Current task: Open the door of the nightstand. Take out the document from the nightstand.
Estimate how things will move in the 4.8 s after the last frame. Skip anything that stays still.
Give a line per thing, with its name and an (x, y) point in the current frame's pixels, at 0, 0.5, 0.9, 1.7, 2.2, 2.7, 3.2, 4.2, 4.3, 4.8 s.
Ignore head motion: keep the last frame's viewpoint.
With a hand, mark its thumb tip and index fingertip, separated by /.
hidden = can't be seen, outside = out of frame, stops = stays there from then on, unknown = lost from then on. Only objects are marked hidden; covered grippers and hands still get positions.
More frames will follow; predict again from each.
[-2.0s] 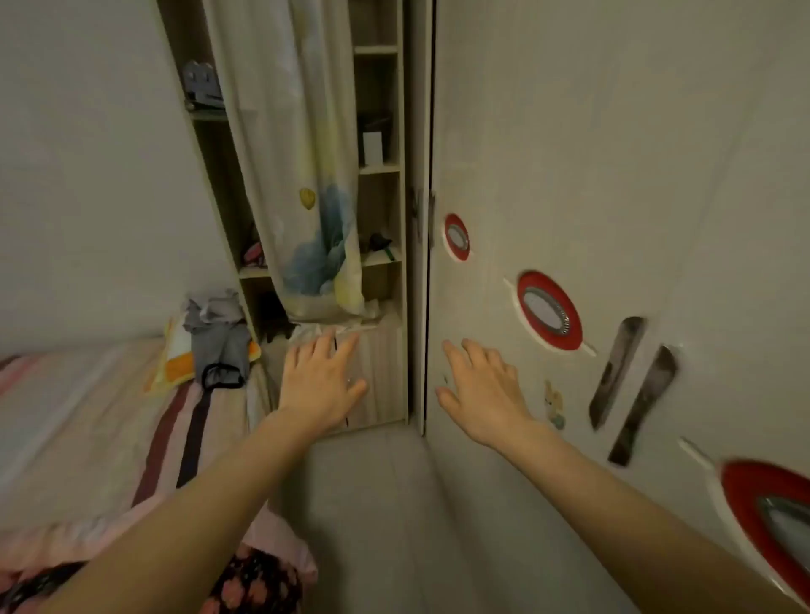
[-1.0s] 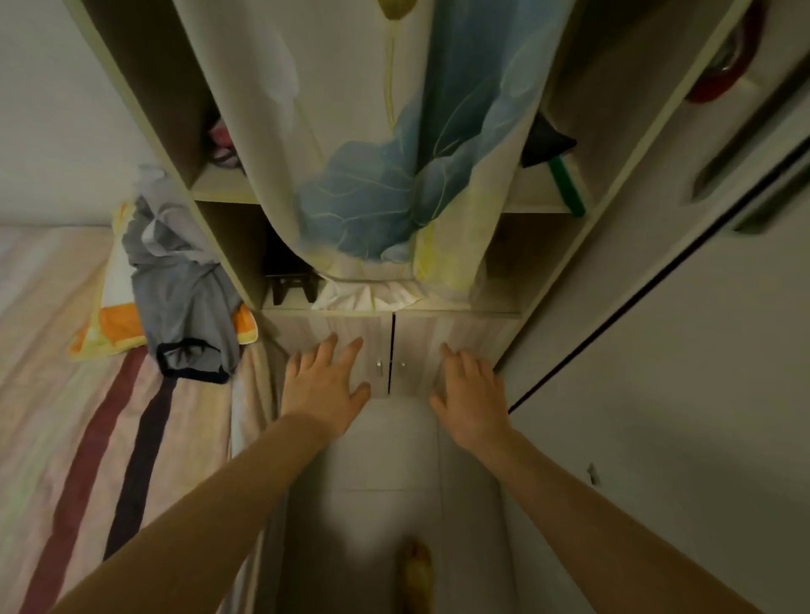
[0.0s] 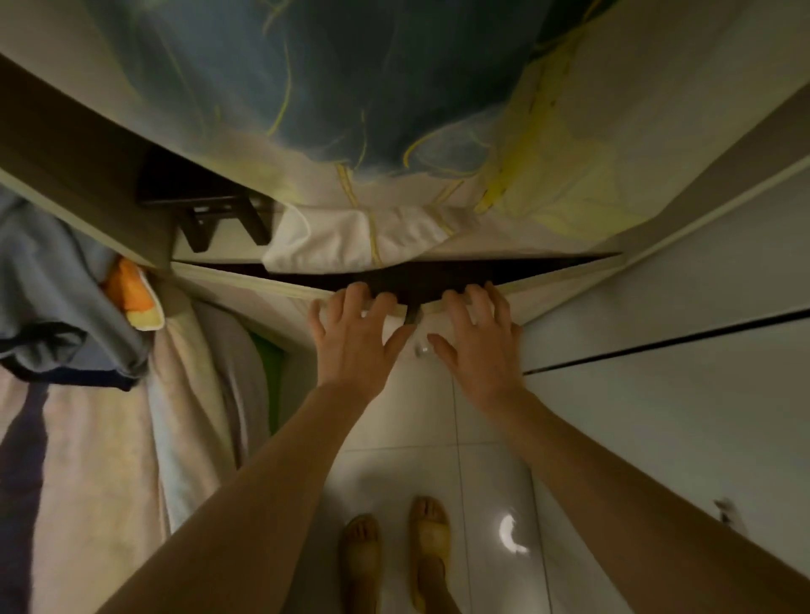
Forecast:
light wood nightstand door (left-hinged): (291, 310) (268, 351) (248, 364) (238, 381) stops
light wood nightstand door (right-hinged): (521, 301) (527, 357) (562, 364) (551, 347) (551, 347) (551, 347) (551, 347) hidden hidden hidden
white stapled paper document: hidden (430, 277) (430, 277) (430, 277) (419, 279) (424, 316) (440, 354) hidden hidden hidden
left hand: (406, 325)/(388, 304) (348, 443)/(326, 421) (305, 478)/(281, 436) (389, 316)/(383, 284) (382, 321)/(383, 283) (407, 373)/(412, 368) (406, 366)/(392, 332) outside/(527, 537) outside unknown
right hand: (432, 340)/(448, 300) (523, 459)/(532, 422) (605, 490)/(608, 444) (436, 314)/(442, 282) (420, 314)/(427, 283) (415, 344)/(435, 321) (455, 376)/(459, 345) outside outside unknown

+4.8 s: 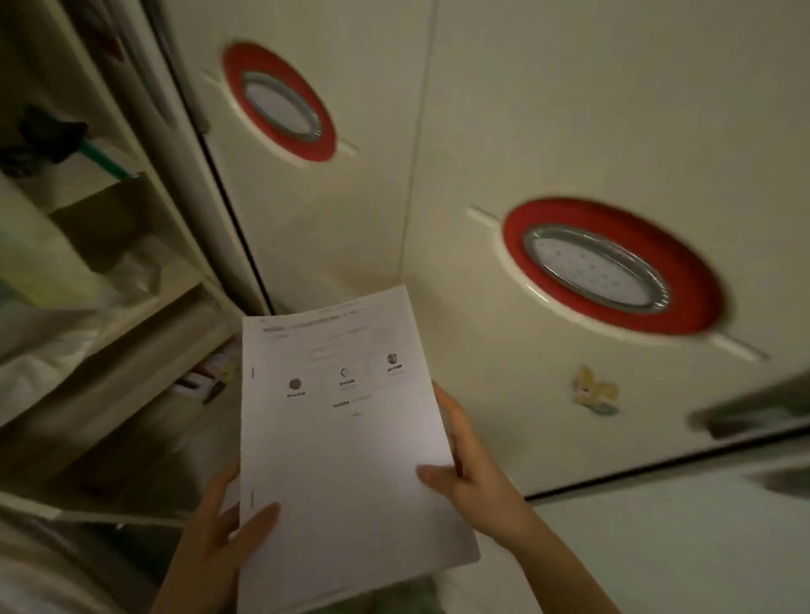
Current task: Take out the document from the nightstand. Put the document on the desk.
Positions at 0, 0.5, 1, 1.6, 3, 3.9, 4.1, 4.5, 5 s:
white stapled paper document: (348, 449) outside outside hidden hidden hidden hidden hidden hidden
left hand: (281, 498)/(261, 453) outside/(503, 559) outside outside unknown
right hand: (418, 462)/(425, 383) outside outside unknown

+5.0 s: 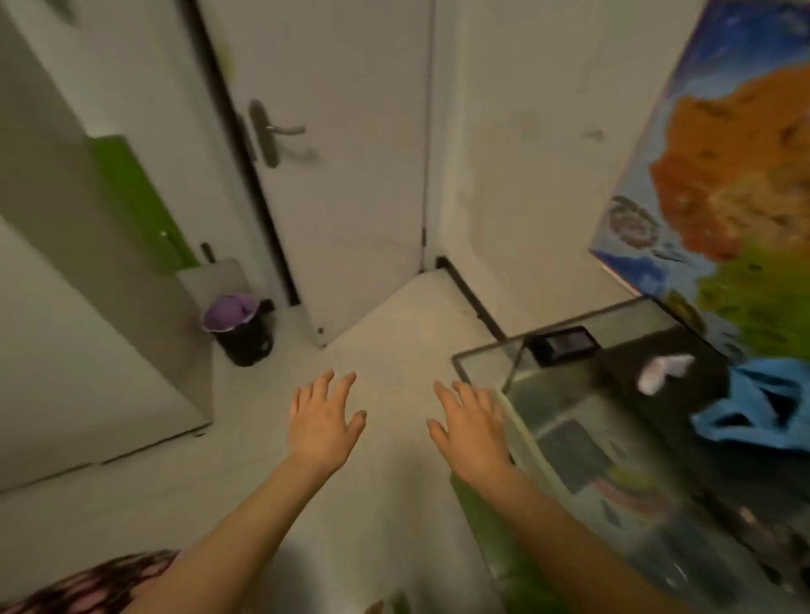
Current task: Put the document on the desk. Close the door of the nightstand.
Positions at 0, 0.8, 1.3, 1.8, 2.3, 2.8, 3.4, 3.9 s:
left hand: (364, 405)/(351, 367) outside outside outside outside outside outside outside
right hand: (428, 416)/(436, 380) outside outside outside outside outside outside outside

